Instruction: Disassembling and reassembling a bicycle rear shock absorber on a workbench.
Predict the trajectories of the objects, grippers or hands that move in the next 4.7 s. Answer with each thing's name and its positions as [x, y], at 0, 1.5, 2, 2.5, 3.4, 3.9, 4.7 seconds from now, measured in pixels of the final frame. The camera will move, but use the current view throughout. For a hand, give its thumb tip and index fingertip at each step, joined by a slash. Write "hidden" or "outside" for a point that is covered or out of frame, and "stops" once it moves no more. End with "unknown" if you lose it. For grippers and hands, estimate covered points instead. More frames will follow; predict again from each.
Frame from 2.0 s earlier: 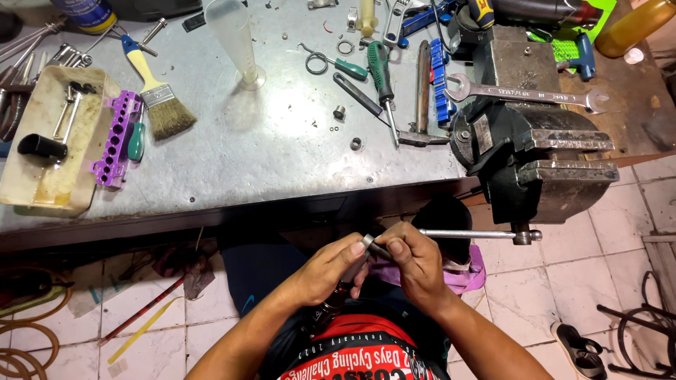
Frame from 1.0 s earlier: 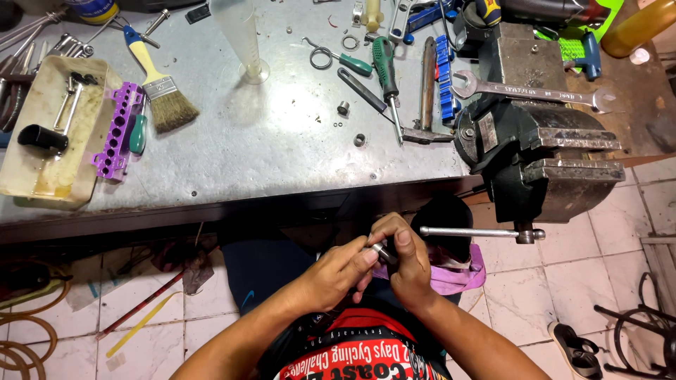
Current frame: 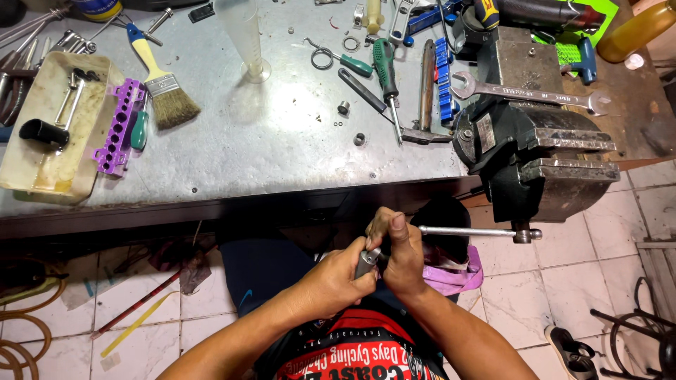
bicycle rear shock absorber: [357, 277] [338, 265] [340, 265] [337, 265] [344, 290] [336, 285] [362, 280]
small dark cylindrical sleeve: [382, 261] hidden hidden hidden hidden [364, 269] hidden
left hand: [378, 273]/[371, 268] [355, 269]/[345, 248] [355, 270]/[347, 252] [353, 267]/[349, 250] [352, 275]/[354, 291] [346, 270]/[352, 286] [372, 268]/[369, 289]
right hand: [399, 217]/[374, 250] outside unknown

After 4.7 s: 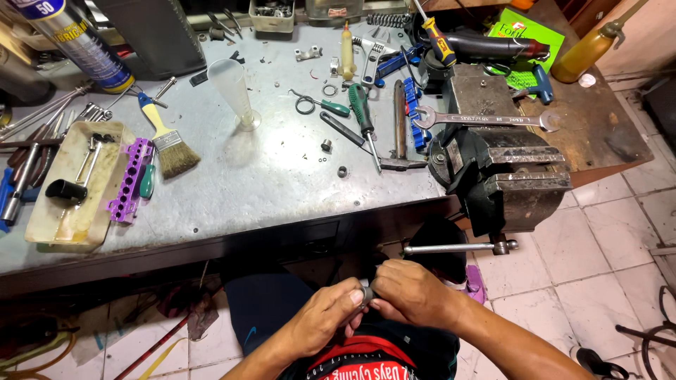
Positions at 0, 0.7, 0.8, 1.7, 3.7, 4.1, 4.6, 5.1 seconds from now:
bicycle rear shock absorber: [354, 304] [346, 300] [344, 300] [443, 191] [434, 205] [459, 188] [466, 188] [471, 190]
steel vise handle bar: [459, 248] [459, 248] [459, 248] [459, 247] hidden [501, 246] [495, 246] [494, 248]
left hand: [361, 292]/[362, 313] [351, 276]/[357, 296] [351, 274]/[358, 296] [475, 157]/[473, 172] [498, 155]/[469, 190] [508, 155]/[488, 183] [505, 163]/[482, 187] [492, 155]/[487, 185]
right hand: [372, 301]/[382, 298] [366, 287]/[373, 286] [367, 281]/[375, 280] [411, 267]/[416, 247] unknown

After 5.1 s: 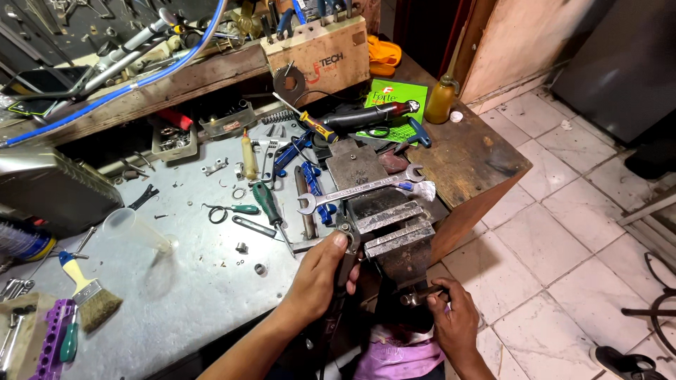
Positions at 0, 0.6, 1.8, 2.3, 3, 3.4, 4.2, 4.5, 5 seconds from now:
bicycle rear shock absorber: [340, 274] [338, 266] [342, 258] [342, 254] outside outside [285, 374] outside outside
steel vise handle bar: [431, 294] [432, 295] [432, 294] [451, 281] [367, 320] stops
left hand: [347, 238]/[356, 264] [370, 257]/[354, 257] [363, 247]/[350, 239] [358, 248]/[349, 235] [261, 376]/[277, 370] outside [300, 373]/[305, 354] outside/[312, 379] outside
right hand: [432, 298]/[436, 285] [434, 297]/[438, 284] [435, 296]/[438, 283] [449, 281]/[465, 271] [262, 377]/[287, 369] outside [314, 365]/[315, 338] outside/[324, 376] outside

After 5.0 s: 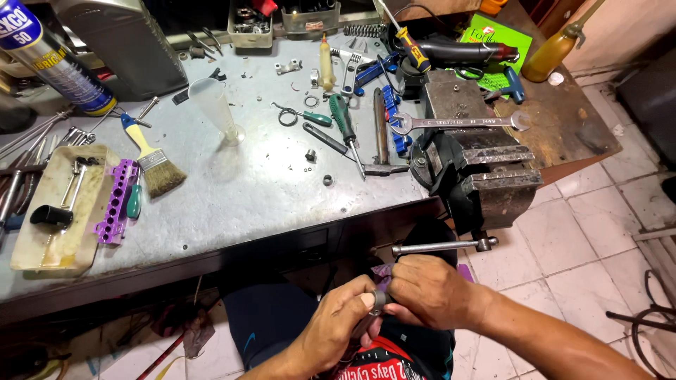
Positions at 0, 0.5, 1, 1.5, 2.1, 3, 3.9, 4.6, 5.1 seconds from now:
bicycle rear shock absorber: [361, 325] [361, 308] [381, 258] [440, 180] [443, 176] [444, 177] [431, 175] [321, 257] [273, 310]
small dark cylindrical sleeve: hidden hidden hidden [481, 169] hidden hidden hidden [367, 221] [294, 228]
steel vise handle bar: [444, 247] [444, 247] [448, 248] [458, 254] [456, 234] [472, 248] [473, 256] [447, 248] [447, 248]
left hand: [374, 298]/[379, 317] [376, 306]/[377, 301] [402, 242]/[402, 246] [465, 178]/[456, 170] [469, 177]/[456, 165] [466, 187]/[450, 172] [456, 179]/[448, 159] [361, 220]/[353, 219] [285, 268]/[287, 255]
right hand: [387, 314]/[400, 301] [391, 309]/[400, 309] [429, 277]/[417, 261] [446, 258]/[444, 253] [444, 264]/[449, 228] [493, 245]/[478, 240] [493, 245]/[478, 241] [403, 259]/[402, 247] [305, 245]/[294, 233]

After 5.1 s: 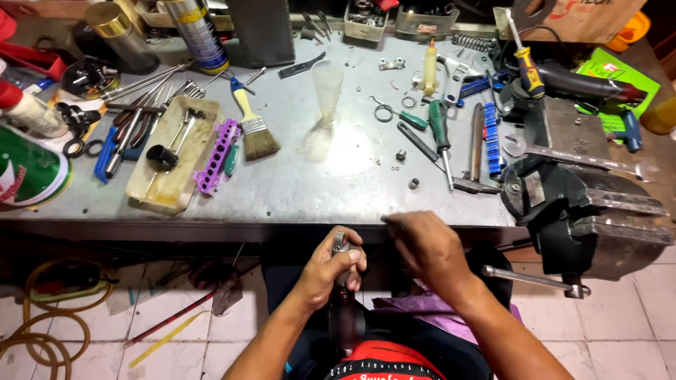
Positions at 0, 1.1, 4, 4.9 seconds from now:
bicycle rear shock absorber: [342, 293] [335, 310] [387, 272] [352, 307]
small dark cylindrical sleeve: [387, 220] [374, 181] stops
black-handled scissors: hidden hidden outside [435, 300]
left hand: [362, 255]/[364, 243] [369, 280]/[363, 268] [393, 263]/[397, 251] [372, 280]/[374, 266]
right hand: [391, 239]/[385, 224] [378, 257]/[375, 250] outside [456, 314]/[448, 305]

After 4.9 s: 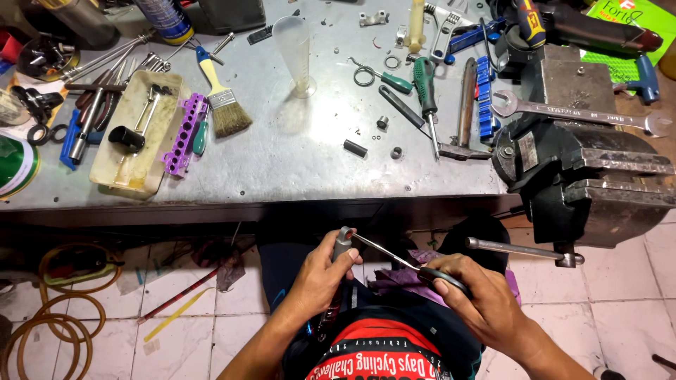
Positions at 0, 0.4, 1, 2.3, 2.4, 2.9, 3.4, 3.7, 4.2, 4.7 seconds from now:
black-handled scissors: [417, 269] [399, 261] [393, 260] [373, 251] [372, 252] [382, 264] [382, 262] [376, 251] [383, 265] [375, 256]
left hand: [355, 252]/[358, 237] [368, 260]/[365, 261] [365, 261]/[362, 260] [339, 249]/[351, 245] [340, 250]/[351, 245] [346, 255]/[357, 246] [344, 251]/[358, 237] [343, 246]/[359, 236] [345, 252]/[359, 239] [345, 251]/[358, 240]
right hand: [439, 283]/[431, 274] [414, 276]/[414, 266] [414, 269]/[404, 256] [382, 272]/[366, 252] [379, 272]/[367, 252] [388, 277]/[374, 255] [401, 264]/[393, 242] [383, 274]/[368, 258] [407, 256]/[382, 260] [387, 289]/[379, 266]

